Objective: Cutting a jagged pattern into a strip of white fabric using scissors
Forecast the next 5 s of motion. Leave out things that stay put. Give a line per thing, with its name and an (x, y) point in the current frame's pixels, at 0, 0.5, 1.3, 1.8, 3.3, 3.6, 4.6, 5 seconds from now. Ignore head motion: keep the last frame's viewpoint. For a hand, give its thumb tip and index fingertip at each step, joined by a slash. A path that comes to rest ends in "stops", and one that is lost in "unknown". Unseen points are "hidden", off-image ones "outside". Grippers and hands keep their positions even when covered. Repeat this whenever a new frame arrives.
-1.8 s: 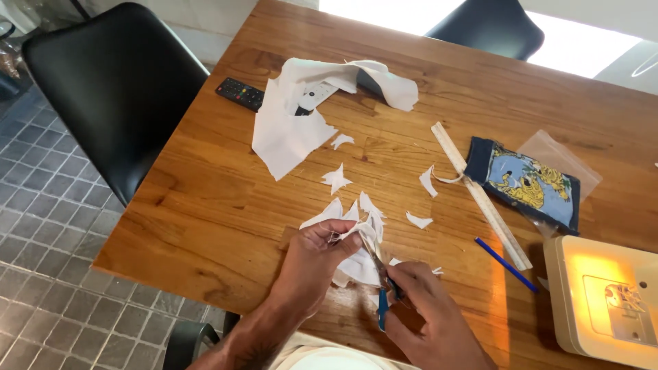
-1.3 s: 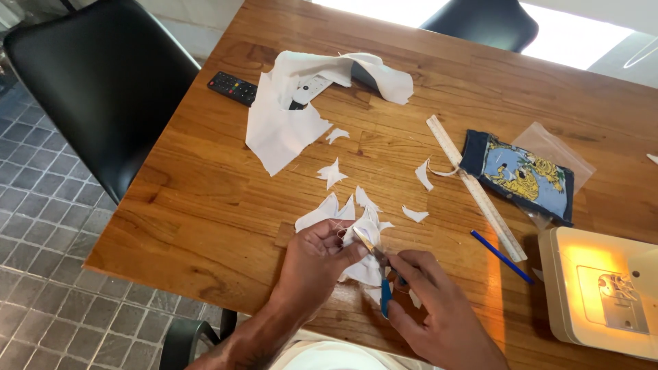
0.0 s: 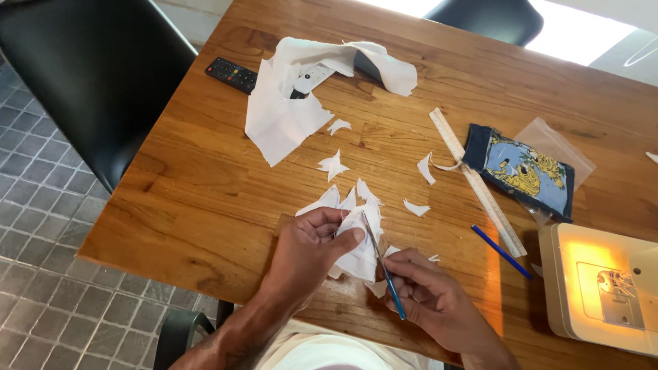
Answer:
blue-handled scissors: (383, 267) (382, 266) (383, 272) (382, 276) (382, 271) (383, 265) (389, 251) (388, 252)
left hand: (364, 233)/(357, 224) (368, 239)/(359, 229) (366, 231)/(356, 240) (366, 229)/(357, 246) (371, 231)/(367, 242) (370, 227)/(366, 237) (377, 228)/(373, 234) (375, 227)/(372, 235)
right hand: (394, 301)/(382, 267) (388, 308)/(382, 266) (389, 313)/(383, 272) (387, 317)/(378, 275) (385, 315)/(380, 272) (388, 311)/(385, 267) (391, 291)/(392, 252) (396, 282)/(378, 253)

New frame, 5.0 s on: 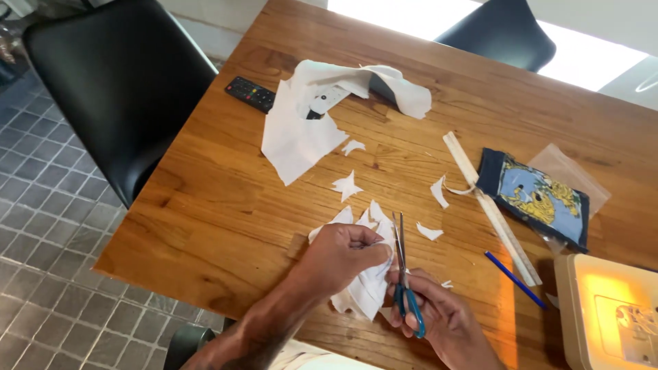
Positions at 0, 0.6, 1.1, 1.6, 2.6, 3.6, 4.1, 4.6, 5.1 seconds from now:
blue-handled scissors: (403, 277) (404, 266) (432, 257) (438, 273) (420, 297) (407, 307) (406, 309) (403, 310) (400, 305)
jagged white fabric strip: (368, 269) (370, 271) (379, 232) (388, 239) (369, 236) (365, 244) stops
left hand: (391, 252)/(388, 260) (386, 293)/(384, 252) (370, 223)/(383, 235) (379, 231)/(351, 238) (386, 250)/(375, 233) (387, 266)/(377, 238) (389, 273)/(360, 216) (388, 270)/(353, 215) (388, 271)/(376, 238)
right hand: (412, 309)/(393, 278) (408, 306)/(398, 260) (439, 307)/(414, 250) (440, 316)/(420, 264) (427, 333)/(408, 294) (423, 349)/(404, 308) (423, 350)/(405, 308) (420, 352)/(401, 311) (408, 347)/(399, 307)

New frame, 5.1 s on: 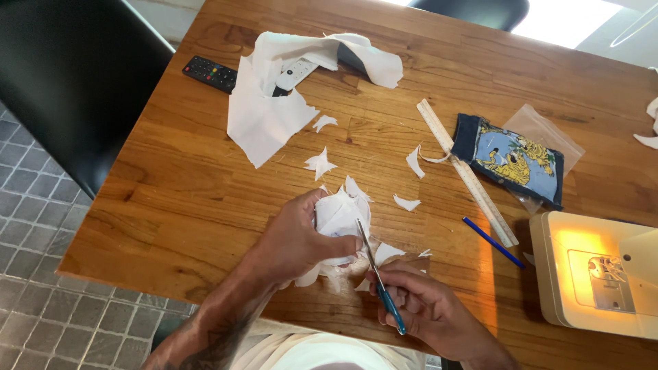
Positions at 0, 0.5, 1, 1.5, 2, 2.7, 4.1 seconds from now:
blue-handled scissors: (378, 277) (375, 276) (375, 271) (378, 276) (385, 279) (386, 275) (385, 260)
jagged white fabric strip: (339, 223) (340, 224) (340, 227) (344, 232) (345, 233) (347, 235) (351, 241)
left hand: (362, 244)/(349, 213) (365, 248)/(353, 218) (365, 240)/(356, 237) (366, 238)/(354, 258) (363, 232)/(356, 252) (364, 233)/(353, 252) (368, 245)/(373, 246)
right hand: (389, 317)/(378, 280) (382, 315)/(374, 276) (377, 309)/(367, 270) (382, 318)/(378, 273) (391, 320)/(383, 275) (395, 313)/(383, 271) (402, 299)/(385, 262)

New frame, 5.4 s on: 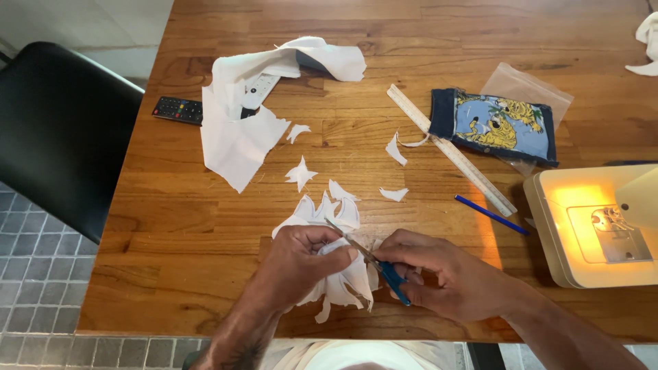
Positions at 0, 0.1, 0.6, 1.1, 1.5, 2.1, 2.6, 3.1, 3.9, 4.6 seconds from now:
blue-handled scissors: (373, 258) (372, 258) (398, 207) (364, 185) (396, 201) (413, 126) (478, 25) outside (415, 304) (384, 239)
jagged white fabric strip: (339, 257) (339, 258) (343, 243) (343, 235) (336, 240) (344, 194) (360, 168) (369, 161) (278, 254) (274, 193)
left hand: (357, 252)/(356, 258) (358, 252)/(358, 255) (335, 218)/(343, 214) (342, 214)/(345, 208) (337, 213)/(333, 202) (341, 199)/(340, 188) (338, 248)/(327, 266) (309, 273)/(305, 274) (188, 169)/(193, 170) (180, 99)/(189, 102)
right hand: (399, 286)/(369, 260) (396, 293)/(368, 261) (402, 249)/(386, 213) (371, 219)/(356, 183) (341, 222)/(342, 197) (330, 148)/(338, 154) (377, 49)/(381, 55) outside (371, 306)/(368, 317) (357, 228)/(355, 245)

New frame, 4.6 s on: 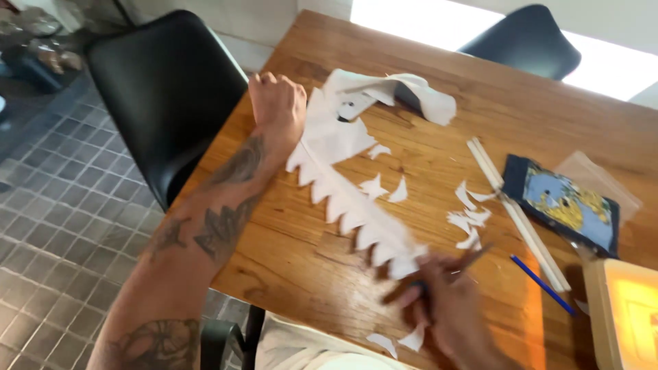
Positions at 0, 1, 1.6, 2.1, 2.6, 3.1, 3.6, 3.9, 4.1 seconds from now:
blue-handled scissors: (444, 275) (419, 313) (447, 313) (406, 264) (420, 271) (411, 269) (405, 274) (414, 264) (415, 262)
jagged white fabric strip: (347, 200) (327, 215) (311, 205) (316, 214) (319, 216) (326, 211) (327, 208) stops
left hand: (292, 94)/(294, 99) (379, 279)/(375, 279) (351, 258)/(333, 231) (366, 293)/(334, 294) (365, 298)/(359, 263) (369, 295)/(362, 260) (363, 295)/(365, 254) stops
right hand: (420, 257)/(413, 272) (391, 294)/(394, 311) (419, 308)/(400, 305) (358, 281)/(366, 279) (373, 273)/(372, 259) (359, 281)/(367, 275) (365, 279)/(366, 280) (363, 273)/(372, 277) (365, 272)/(375, 277)

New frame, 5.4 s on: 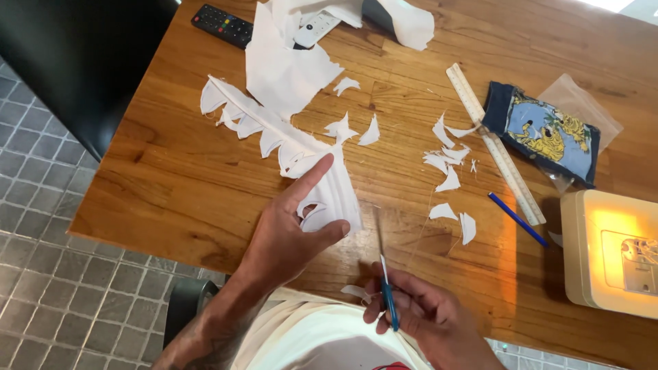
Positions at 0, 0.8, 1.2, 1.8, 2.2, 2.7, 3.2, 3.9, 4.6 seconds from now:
blue-handled scissors: (385, 272) (365, 269) (366, 262) (364, 262) (364, 260) (366, 262) (367, 261) (369, 261) (367, 269)
right hand: (389, 307)/(372, 268) (378, 303)/(355, 264) (373, 301)/(363, 256) (374, 296)/(350, 261) (377, 292)/(349, 261) (389, 296)/(350, 263) (386, 294)/(350, 263) (383, 292)/(352, 259) (388, 300)/(356, 264)

